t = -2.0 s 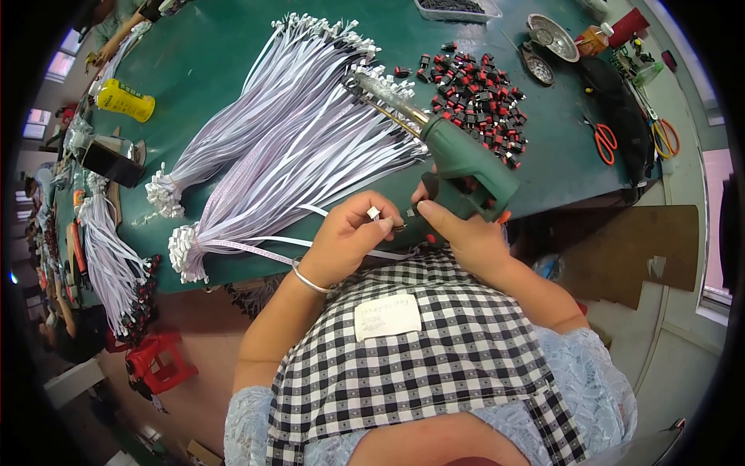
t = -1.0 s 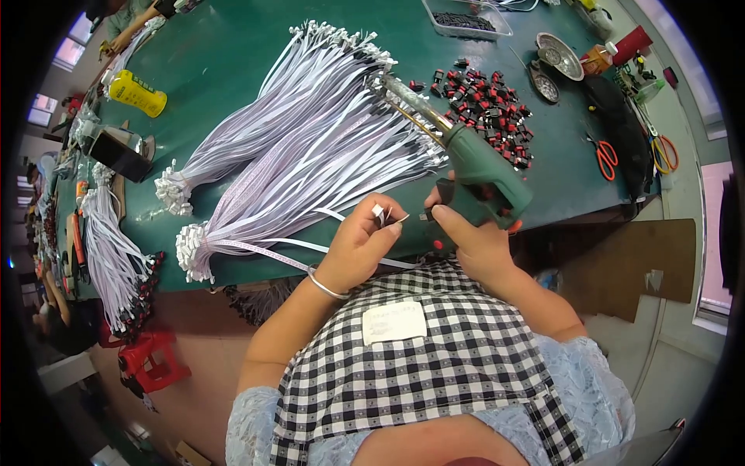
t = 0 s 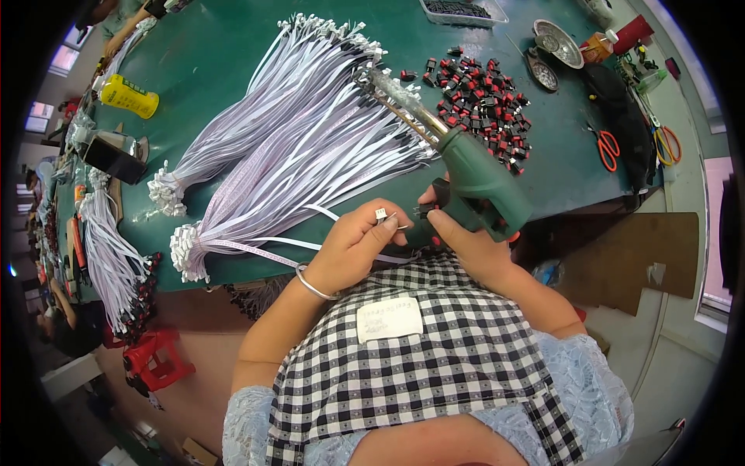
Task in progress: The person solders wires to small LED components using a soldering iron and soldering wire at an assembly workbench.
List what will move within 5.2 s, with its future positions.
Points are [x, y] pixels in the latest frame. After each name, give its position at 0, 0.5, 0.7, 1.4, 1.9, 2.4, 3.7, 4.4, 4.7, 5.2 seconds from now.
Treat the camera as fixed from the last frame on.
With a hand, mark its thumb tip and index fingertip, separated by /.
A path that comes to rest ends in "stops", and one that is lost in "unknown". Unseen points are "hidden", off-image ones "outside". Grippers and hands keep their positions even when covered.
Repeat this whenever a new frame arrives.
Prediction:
green soldering gun: [464, 156] [461, 157] [460, 157] [451, 154] [444, 157] [442, 159] [506, 269] [502, 267] [523, 208] [450, 158]
white ribbon cable with connector: [381, 217] [382, 223] [379, 227] [386, 217] [390, 218] [389, 220] [384, 191] [387, 193] [391, 201] [386, 201]
red and black push switch: [426, 210] [425, 215] [425, 215] [420, 216] [418, 220] [419, 222] [419, 181] [420, 182] [426, 194] [423, 203]
left hand: [397, 224]/[405, 225] [394, 236]/[401, 224] [395, 238]/[397, 225] [399, 228]/[401, 224] [405, 227]/[403, 226] [407, 225]/[404, 225] [407, 190]/[403, 189] [408, 193]/[405, 191] [412, 202]/[408, 201] [418, 236]/[407, 200]
right hand: [433, 217]/[439, 175] [432, 220]/[439, 178] [432, 219]/[440, 178] [431, 217]/[431, 189] [429, 217]/[426, 200] [426, 218]/[426, 202] [486, 274]/[487, 271] [484, 275]/[489, 256] [489, 237]/[484, 208] [426, 213]/[426, 193]

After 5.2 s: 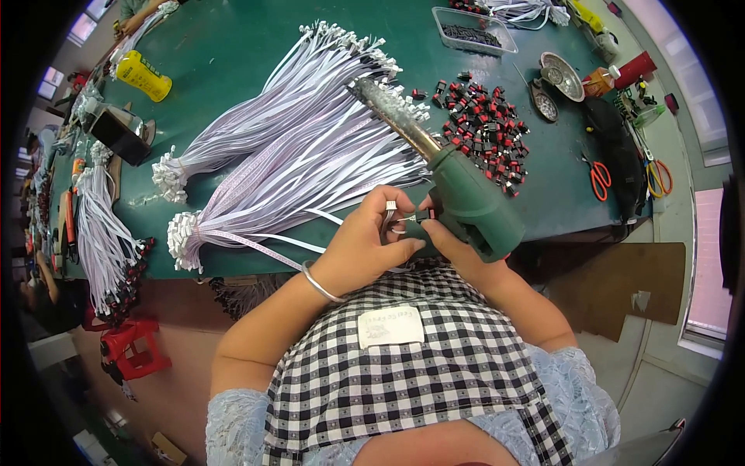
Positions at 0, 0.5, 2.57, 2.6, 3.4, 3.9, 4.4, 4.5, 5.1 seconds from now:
green soldering gun: [454, 175] [469, 164] [454, 171] [454, 171] [506, 292] [498, 288] [505, 288] [516, 278] [468, 186]
white ribbon cable with connector: [390, 210] [395, 206] [405, 218] [405, 218] [405, 196] [408, 195] [408, 198] [407, 199] [408, 221]
red and black push switch: [425, 214] [429, 210] [428, 227] [428, 227] [434, 197] [434, 196] [434, 198] [433, 200] [437, 221]
left hand: [418, 245]/[410, 211] [399, 226]/[396, 210] [416, 229]/[416, 227] [416, 228]/[416, 227] [418, 206]/[416, 203] [420, 205]/[416, 203] [418, 209]/[416, 205] [418, 210]/[416, 207] [421, 231]/[411, 231]
right hand: [426, 224]/[428, 205] [431, 218]/[434, 199] [434, 224]/[436, 206] [433, 225]/[435, 205] [483, 303]/[484, 285] [479, 295]/[482, 286] [484, 287]/[483, 283] [491, 287]/[489, 264] [436, 231]/[444, 200]

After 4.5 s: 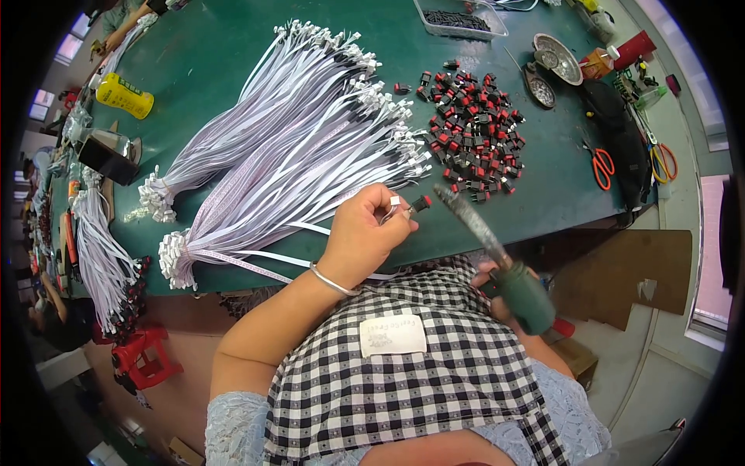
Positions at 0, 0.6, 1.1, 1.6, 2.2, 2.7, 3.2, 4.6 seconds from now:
green soldering gun: [514, 280] [458, 186] [509, 279] [501, 283] [538, 261] [479, 188] [458, 211] [561, 195]
white ribbon cable with connector: [393, 204] [395, 229] [384, 207] [387, 203] [388, 209] [399, 233] [392, 232] [386, 232]
red and black push switch: [421, 203] [426, 227] [414, 204] [417, 199] [418, 206] [435, 230] [426, 238] [414, 236]
left hand: [406, 215]/[404, 211] [408, 239]/[398, 239] [400, 215]/[393, 214] [402, 211]/[398, 210] [403, 216]/[397, 215] [398, 251]/[393, 236] [398, 246]/[396, 233] [382, 229]/[390, 241]
right hand: [488, 290]/[486, 266] [425, 236]/[433, 203] [481, 285]/[483, 263] [482, 279]/[479, 275] [494, 277]/[493, 243] [436, 240]/[440, 216] [426, 250]/[428, 230] [548, 200]/[567, 184]

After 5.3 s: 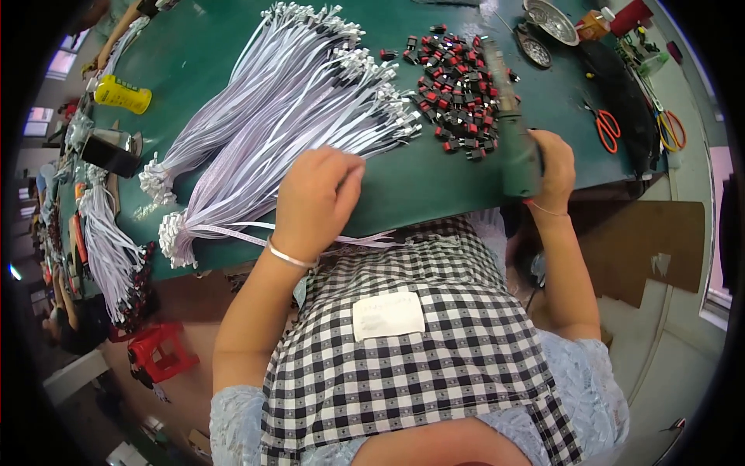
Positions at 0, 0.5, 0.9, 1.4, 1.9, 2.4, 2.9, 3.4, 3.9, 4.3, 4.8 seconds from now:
green soldering gun: [514, 135] [578, 133] [546, 128] [489, 119] [475, 133] [450, 134] [436, 135] [431, 138] [503, 207] [508, 259] [501, 258]
white ribbon cable with connector: hidden hidden [364, 135] [388, 177] [387, 188] [386, 215] [387, 219] [391, 224] [385, 207] [389, 198] [389, 197]
red and black push switch: hidden [527, 162] [494, 168] [439, 179] [427, 182] [412, 192] [406, 196] [407, 198] [399, 179] [401, 169] [399, 169]
left hand: [355, 172]/[356, 165] [355, 132]/[349, 126] [362, 136]/[359, 128] [367, 185]/[364, 173] [377, 191]/[381, 182] [383, 208]/[389, 208] [381, 213]/[381, 214] [380, 214]/[383, 213] [379, 198]/[376, 196] [381, 190]/[380, 187] [380, 190]/[379, 187]
right hand: [522, 153]/[526, 134] [531, 170]/[546, 145] [496, 178]/[518, 139] [442, 187]/[461, 134] [431, 193]/[444, 147] [420, 200]/[428, 152] [413, 202]/[420, 158] [413, 203]/[415, 165] [467, 220]/[469, 190] [484, 273]/[493, 245] [479, 271]/[484, 246]

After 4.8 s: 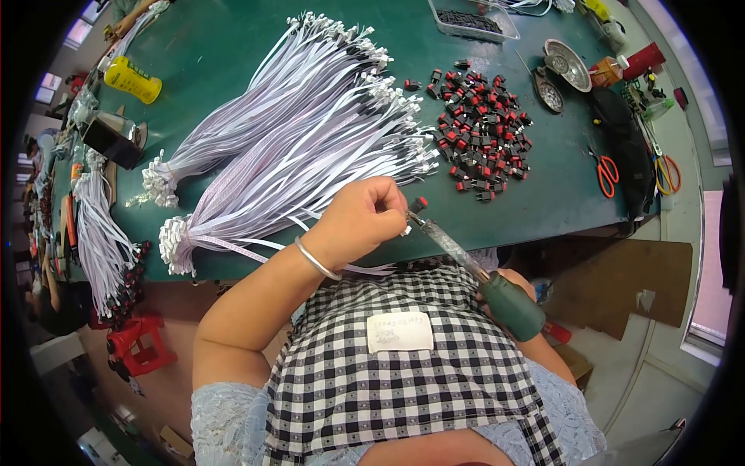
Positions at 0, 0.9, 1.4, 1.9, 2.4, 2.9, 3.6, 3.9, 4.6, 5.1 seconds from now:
green soldering gun: [498, 291] [467, 182] [458, 182] [459, 202] [467, 170] [451, 167] [445, 174] [471, 190] [493, 286] [522, 255]
white ribbon cable with connector: [405, 230] [383, 227] [380, 219] [366, 220] [390, 219] [400, 224] [403, 222] [387, 214] [376, 200] [375, 209]
red and black push switch: [418, 204] [424, 222] [419, 224] [405, 230] [423, 225] [421, 229] [418, 232] [418, 217] [414, 196] [414, 205]
left hand: [397, 221]/[397, 219] [399, 231]/[392, 211] [386, 233]/[379, 221] [388, 236]/[382, 227] [390, 236]/[389, 227] [401, 240]/[401, 229] [404, 238]/[401, 234] [402, 227]/[397, 224] [400, 207]/[395, 207] [400, 217]/[395, 214]
right hand: [476, 302]/[483, 278] [425, 232]/[432, 219] [417, 239]/[430, 210] [411, 254]/[422, 218] [425, 230]/[427, 215] [424, 227]/[428, 215] [423, 233]/[426, 215] [440, 234]/[446, 209] [469, 299]/[473, 288] [485, 268]/[484, 241]

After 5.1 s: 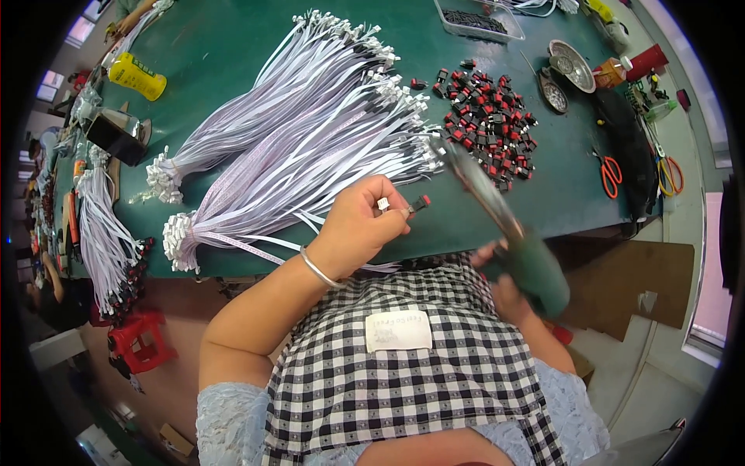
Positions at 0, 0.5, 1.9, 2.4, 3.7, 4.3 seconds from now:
green soldering gun: [526, 254] [471, 184] [513, 167] [600, 164] [513, 189] [496, 190]
white ribbon cable with connector: [382, 205] [406, 221] [401, 263] [400, 264] [400, 264] hidden
red and black push switch: [420, 203] [431, 227] hidden hidden hidden hidden
white ribbon cable with connector: hidden hidden hidden [390, 127] [440, 235] [433, 253]
red and black push switch: hidden hidden hidden [551, 195] [466, 231] [459, 242]
left hand: [406, 215]/[401, 211] [395, 234]/[390, 223] [404, 272]/[409, 257] [388, 133]/[378, 129] [428, 239]/[432, 231] [427, 253]/[429, 245]
right hand: [490, 266]/[488, 239] [426, 242]/[432, 221] [532, 179]/[534, 163] [559, 195]/[570, 182] [471, 239]/[487, 199] [463, 246]/[468, 222]

